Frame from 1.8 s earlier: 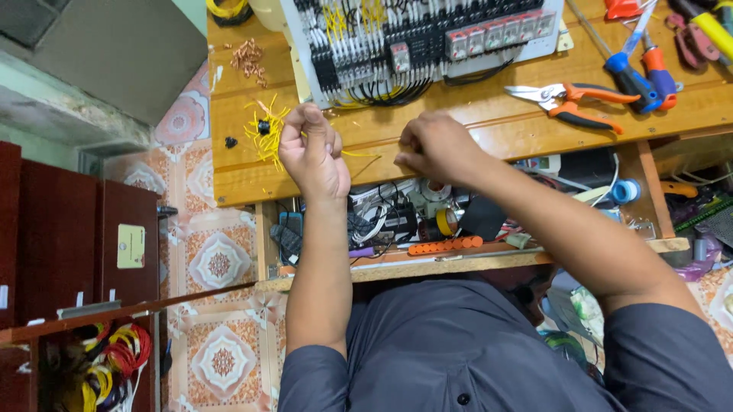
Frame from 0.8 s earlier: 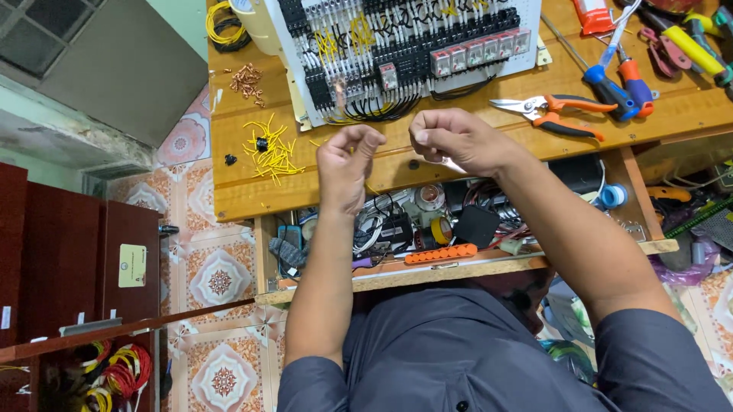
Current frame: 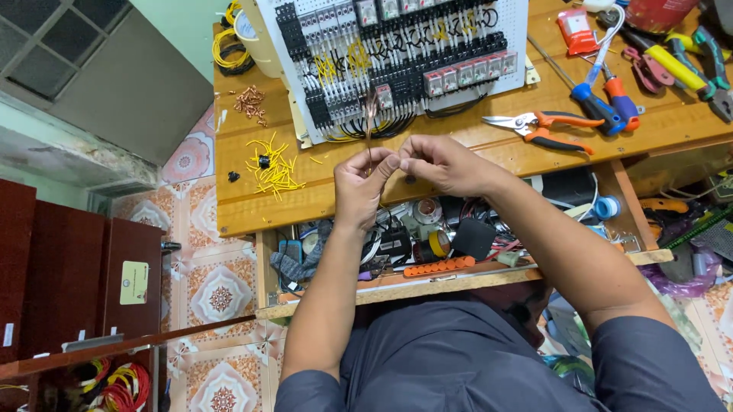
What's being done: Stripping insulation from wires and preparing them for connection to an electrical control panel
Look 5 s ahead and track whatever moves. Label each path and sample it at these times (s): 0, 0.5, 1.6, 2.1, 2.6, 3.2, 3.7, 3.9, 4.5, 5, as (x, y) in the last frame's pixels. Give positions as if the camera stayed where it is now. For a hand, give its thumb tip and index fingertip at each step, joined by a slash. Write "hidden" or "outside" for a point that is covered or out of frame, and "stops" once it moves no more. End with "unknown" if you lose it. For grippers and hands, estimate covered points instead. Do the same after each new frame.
yellow wire with stripped copper end: (370, 154) (360, 161) (419, 143) (418, 149) (424, 154) (430, 152) (432, 146) (436, 150) (440, 164) (425, 164)
left hand: (402, 153)/(396, 147) (390, 153)/(385, 154) (417, 152)/(427, 134) (433, 171)/(422, 132) (428, 157)/(431, 149) (428, 153)/(432, 145) (432, 144)/(434, 137) (432, 154)/(434, 146) (435, 170)/(438, 164) (439, 179)/(435, 140)
right hand: (403, 165)/(405, 170) (394, 161)/(390, 159) (438, 140)/(439, 135) (437, 150)/(438, 147) (440, 151)/(446, 149) (446, 153)/(453, 151) (444, 142)/(442, 141) (447, 142)/(447, 144) (449, 153)/(450, 154) (448, 153)/(451, 151)

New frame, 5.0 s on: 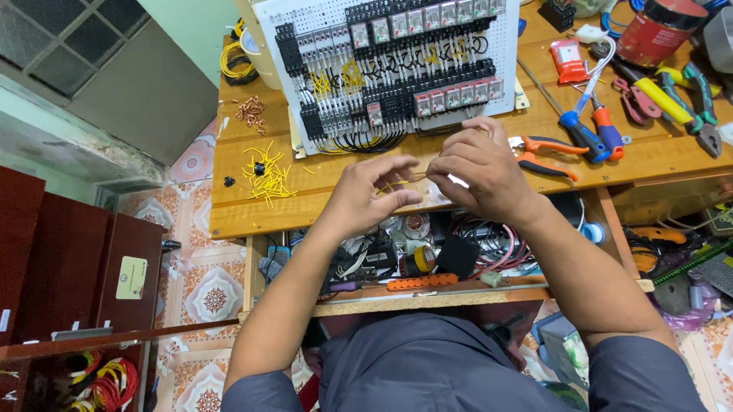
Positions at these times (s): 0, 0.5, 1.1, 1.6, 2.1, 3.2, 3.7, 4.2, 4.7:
yellow wire with stripped copper end: (407, 181) (424, 174) (395, 208) (415, 172) (404, 202) (414, 197) (415, 200) (413, 208) (410, 215)
left hand: (420, 196)/(418, 159) (419, 179)/(424, 177) (416, 189)/(418, 183) (421, 169)/(419, 160) (414, 175)/(414, 169) (426, 169)/(425, 165) (426, 167)/(425, 158) (423, 178)/(426, 172) (428, 198)/(432, 189)
right hand: (428, 172)/(432, 171) (432, 170)/(435, 169) (435, 167)/(436, 167) (420, 175)/(419, 172) (434, 161)/(434, 160) (432, 177)/(430, 178) (431, 174)/(431, 170) (435, 171)/(435, 172) (432, 187)/(430, 182)

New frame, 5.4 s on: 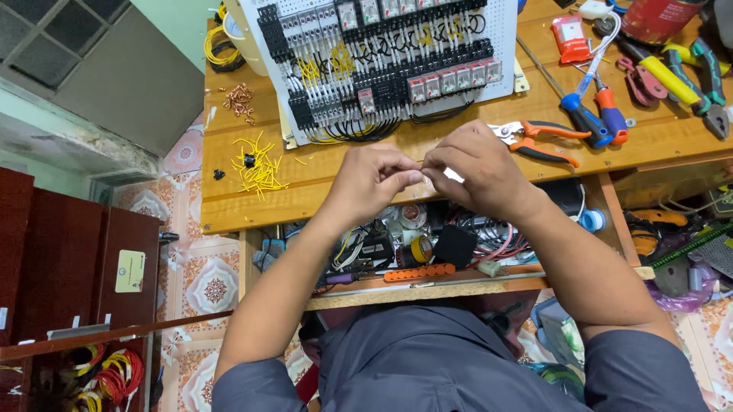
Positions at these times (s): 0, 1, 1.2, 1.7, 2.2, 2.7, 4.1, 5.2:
yellow wire with stripped copper end: (419, 167) (397, 188) (399, 192) (404, 192) (398, 193) (389, 184) (402, 149) (419, 147)
left hand: (419, 177)/(422, 173) (420, 145)/(423, 144) (420, 149)/(424, 150) (425, 158)/(427, 160) (426, 168)/(425, 170) (418, 162)/(419, 161) (404, 150)/(404, 156) (416, 149)/(413, 153)
right hand: (424, 167)/(427, 164) (419, 154)/(426, 146) (426, 154)/(432, 151) (442, 151)/(445, 149) (422, 159)/(428, 155) (419, 152)/(425, 160) (427, 137)/(427, 132) (427, 143)/(428, 145)

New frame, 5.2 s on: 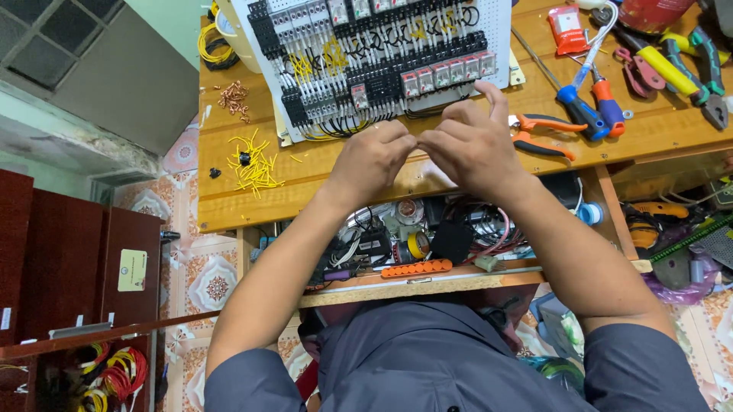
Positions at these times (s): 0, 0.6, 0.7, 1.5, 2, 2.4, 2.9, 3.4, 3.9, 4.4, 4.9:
yellow wire with stripped copper end: (415, 142) (408, 132) (408, 130) (417, 145) (407, 127) (414, 146) (405, 127) (416, 145) (408, 127) (423, 154) (416, 145)
left hand: (412, 143)/(409, 147) (408, 131)/(414, 131) (411, 136)/(416, 135) (416, 147)/(418, 149) (402, 131)/(401, 131) (415, 151)/(409, 152) (406, 127)/(410, 128) (422, 146)/(421, 147) (405, 127)/(406, 123) (426, 153)/(427, 153) (415, 149)/(418, 150)
right hand: (422, 138)/(423, 140) (410, 152)/(419, 108) (408, 156)/(411, 122) (423, 142)/(422, 142) (414, 143)/(413, 131) (419, 147)/(422, 146) (417, 145)/(413, 146) (430, 126)/(430, 122) (425, 137)/(425, 134) (431, 133)/(430, 131) (425, 141)/(422, 141)

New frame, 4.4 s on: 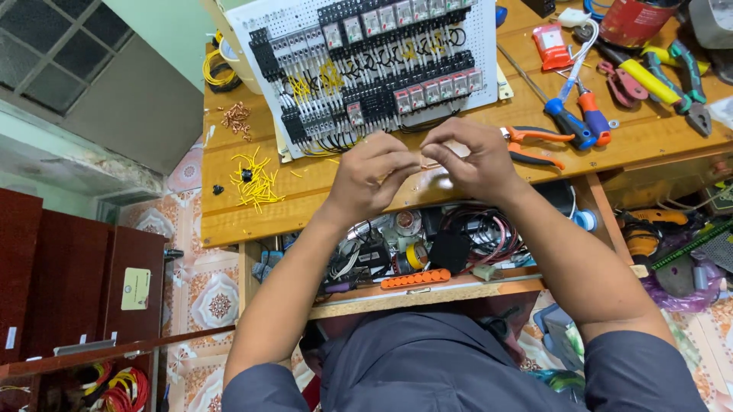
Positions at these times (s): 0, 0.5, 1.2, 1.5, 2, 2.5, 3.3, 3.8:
yellow wire with stripped copper end: (417, 166) (410, 158) (402, 170) (401, 169) (368, 181) (400, 184) (354, 172) (401, 174)
left hand: (419, 165)/(421, 165) (409, 162)/(413, 163) (404, 171)/(406, 161) (403, 173)/(405, 165) (399, 172)/(401, 170) (402, 189)/(401, 187) (407, 171)/(402, 168) (402, 177)/(401, 177)
right hand: (423, 146)/(422, 145) (418, 154)/(416, 154) (403, 171)/(401, 164) (406, 167)/(409, 165) (407, 168)/(408, 167) (402, 185)/(405, 185) (411, 171)/(410, 172) (405, 172)/(405, 169)

